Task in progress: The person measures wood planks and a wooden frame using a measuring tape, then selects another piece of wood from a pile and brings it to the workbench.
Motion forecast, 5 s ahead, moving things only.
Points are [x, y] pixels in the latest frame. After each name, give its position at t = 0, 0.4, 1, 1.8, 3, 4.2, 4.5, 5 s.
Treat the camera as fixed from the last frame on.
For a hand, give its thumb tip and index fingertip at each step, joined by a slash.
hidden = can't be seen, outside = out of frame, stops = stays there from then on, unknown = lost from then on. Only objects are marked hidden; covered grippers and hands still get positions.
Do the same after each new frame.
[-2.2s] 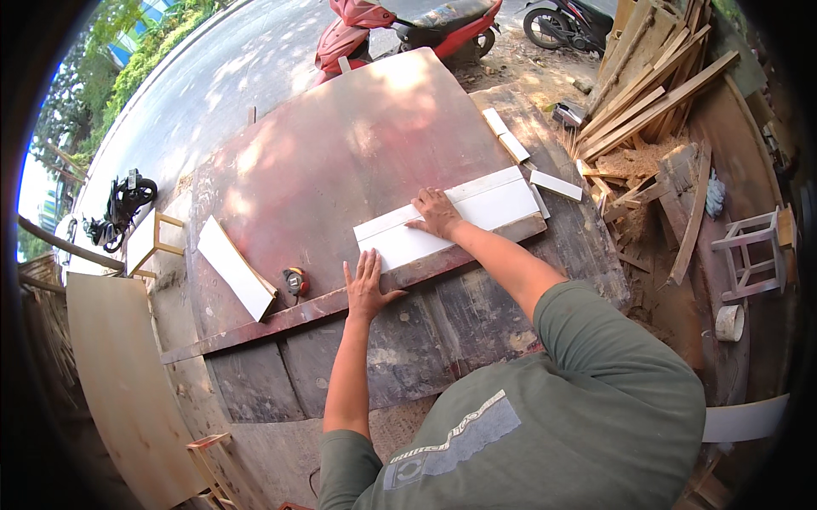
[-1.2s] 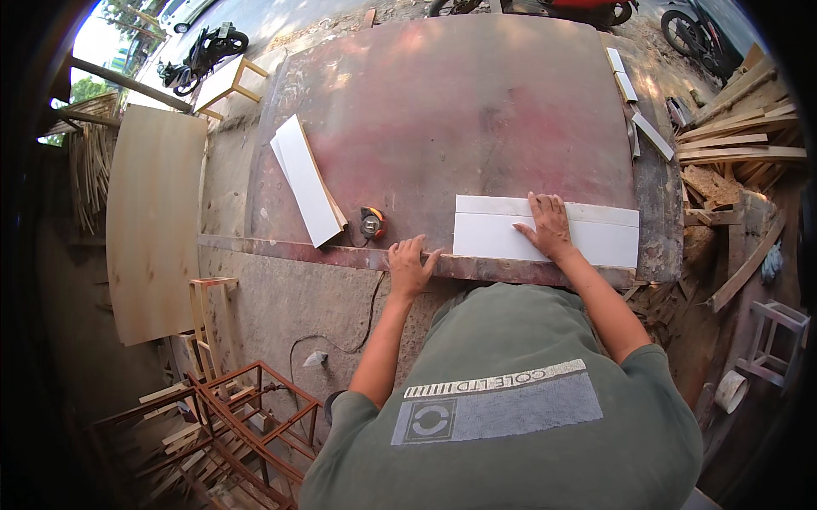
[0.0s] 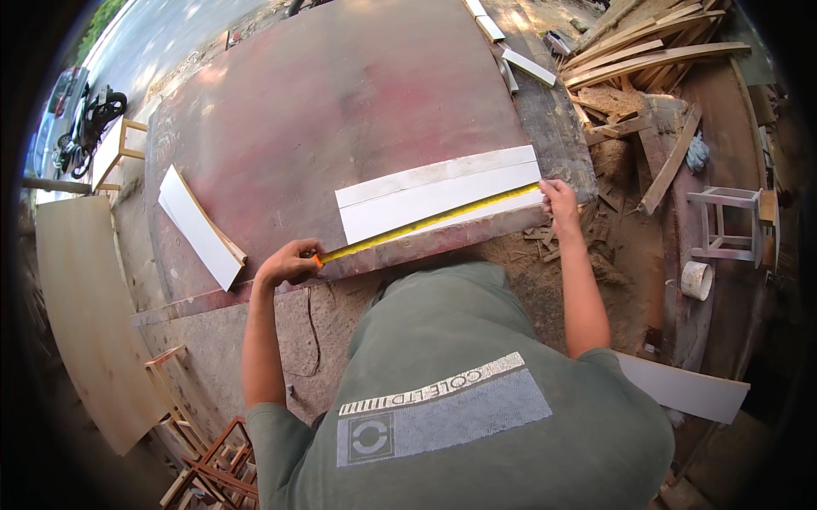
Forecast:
orange and black tape measure: [306, 264] [299, 259] [302, 251] [304, 248] [288, 235] stops
bunch of white-faced planks: [440, 194] [440, 194] [440, 194] [440, 194] [430, 188] [435, 200] [412, 178] [364, 170]
bunch of white-faced planks: [202, 228] [202, 228] [202, 228] [202, 228] [202, 228] [202, 228] [202, 217] [203, 211]
left hand: [320, 267]/[326, 262] [316, 252]/[309, 255] [317, 244]/[308, 249] [331, 236]/[319, 223] [376, 227]/[390, 220] [253, 277]/[267, 287] [245, 225]/[207, 245] [229, 243]/[220, 229]
right hand: [536, 182]/[537, 187] [547, 181]/[548, 187] [548, 181]/[549, 186] [486, 183]/[490, 174] [440, 206]/[428, 176] [447, 212]/[445, 183] [424, 194]/[428, 166] [378, 178]/[376, 160]

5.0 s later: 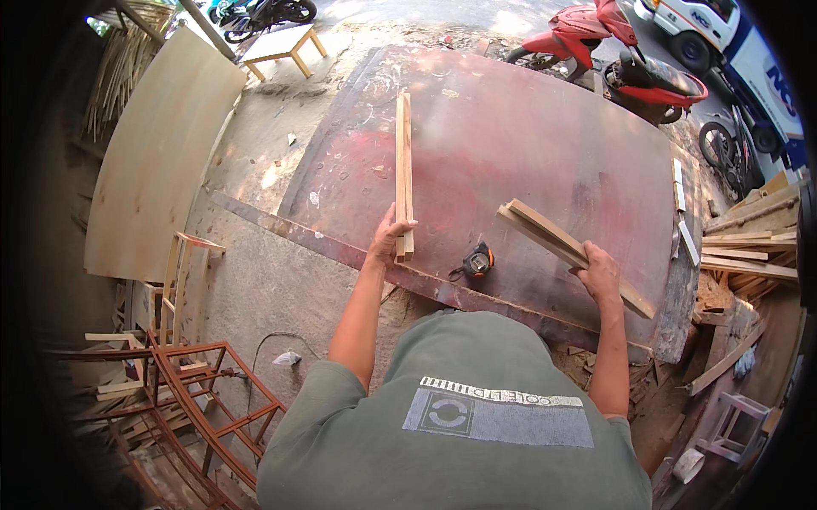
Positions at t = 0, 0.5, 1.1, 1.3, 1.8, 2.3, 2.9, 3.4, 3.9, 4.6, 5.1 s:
orange and black tape measure: [477, 263] [477, 263] [477, 263] [477, 263] [477, 263] [479, 260] [481, 255] [493, 260] [624, 270] [635, 256] [636, 249]
bunch of white-faced planks: [574, 256] [518, 228] stops
bunch of white-faced planks: [403, 176] [420, 170] [426, 164] [431, 165] [430, 166] [429, 163] [422, 167] [422, 167] [422, 167] [432, 163] [433, 161]
left hand: [415, 224]/[399, 201] [412, 223]/[404, 203] [416, 224]/[408, 203] [416, 227]/[409, 202] [419, 227]/[409, 197] [425, 224]/[403, 191] [459, 243]/[470, 240] [477, 248]/[472, 244] [382, 177]/[376, 184] [445, 200]/[412, 206] [441, 201]/[402, 187]
right hand: [577, 268]/[586, 255] [512, 233]/[510, 216] [508, 229]/[513, 220] [508, 230]/[512, 222] [506, 232]/[510, 221] [483, 271]/[461, 255] [471, 277]/[484, 226] [484, 280]/[488, 228] [614, 279]/[615, 259] [626, 266]/[625, 247] [631, 260]/[631, 244]

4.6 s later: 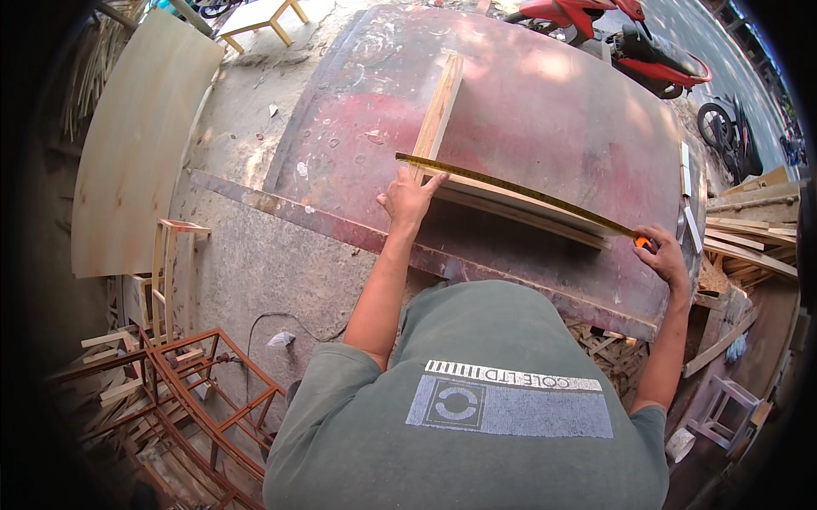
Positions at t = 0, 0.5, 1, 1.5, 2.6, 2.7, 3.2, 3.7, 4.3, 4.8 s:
orange and black tape measure: [647, 242] [651, 237] [641, 242] [641, 241] [640, 241] [642, 240] [569, 271] stops
bunch of white-faced planks: [523, 209] [523, 209] [523, 209] [523, 209] [523, 209] [523, 209] [523, 209] [523, 205] [545, 193] [554, 209]
bunch of white-faced planks: [433, 134] [433, 131] [433, 131] [433, 131] [433, 131] [433, 131] [433, 131] [433, 131] [431, 137] [468, 178]
left hand: [448, 175]/[410, 181] [444, 176]/[399, 160] [443, 175]/[404, 157] [441, 175]/[402, 158] [441, 170]/[403, 159] [427, 163]/[394, 155] [407, 160]/[400, 158] [429, 192]/[388, 170] [422, 199]/[402, 191] [461, 231]/[446, 222]
right hand: [639, 253]/[638, 232] [642, 244]/[642, 227] [631, 247]/[628, 230] [630, 245]/[628, 228] [634, 248]/[633, 227] [633, 247]/[635, 223] [560, 280]/[562, 248] [551, 230]/[553, 189] [571, 224]/[579, 204] [555, 224]/[559, 227]

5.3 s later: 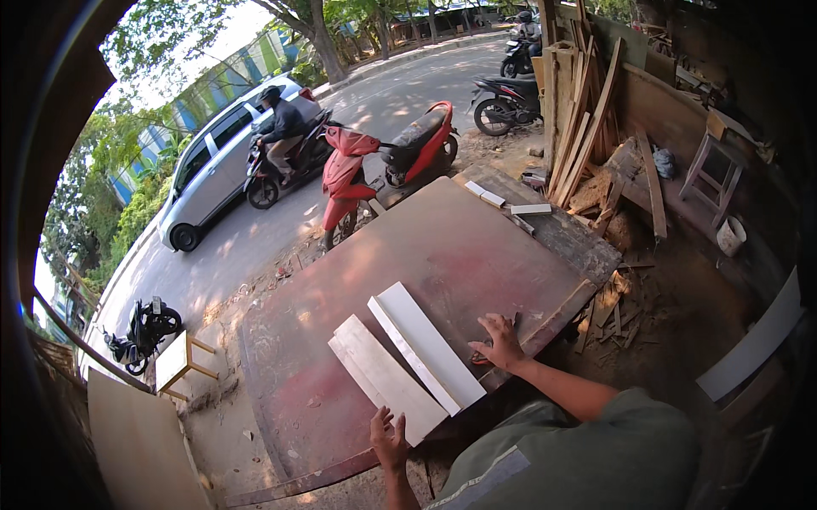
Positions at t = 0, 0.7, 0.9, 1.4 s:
left hand: [404, 416]/[386, 407] [547, 444]/[540, 426] [594, 453]/[596, 433] [648, 458]/[652, 447]
right hand: [473, 346]/[482, 319] [566, 402]/[580, 376] [617, 439]/[629, 421] [672, 480]/[674, 485]

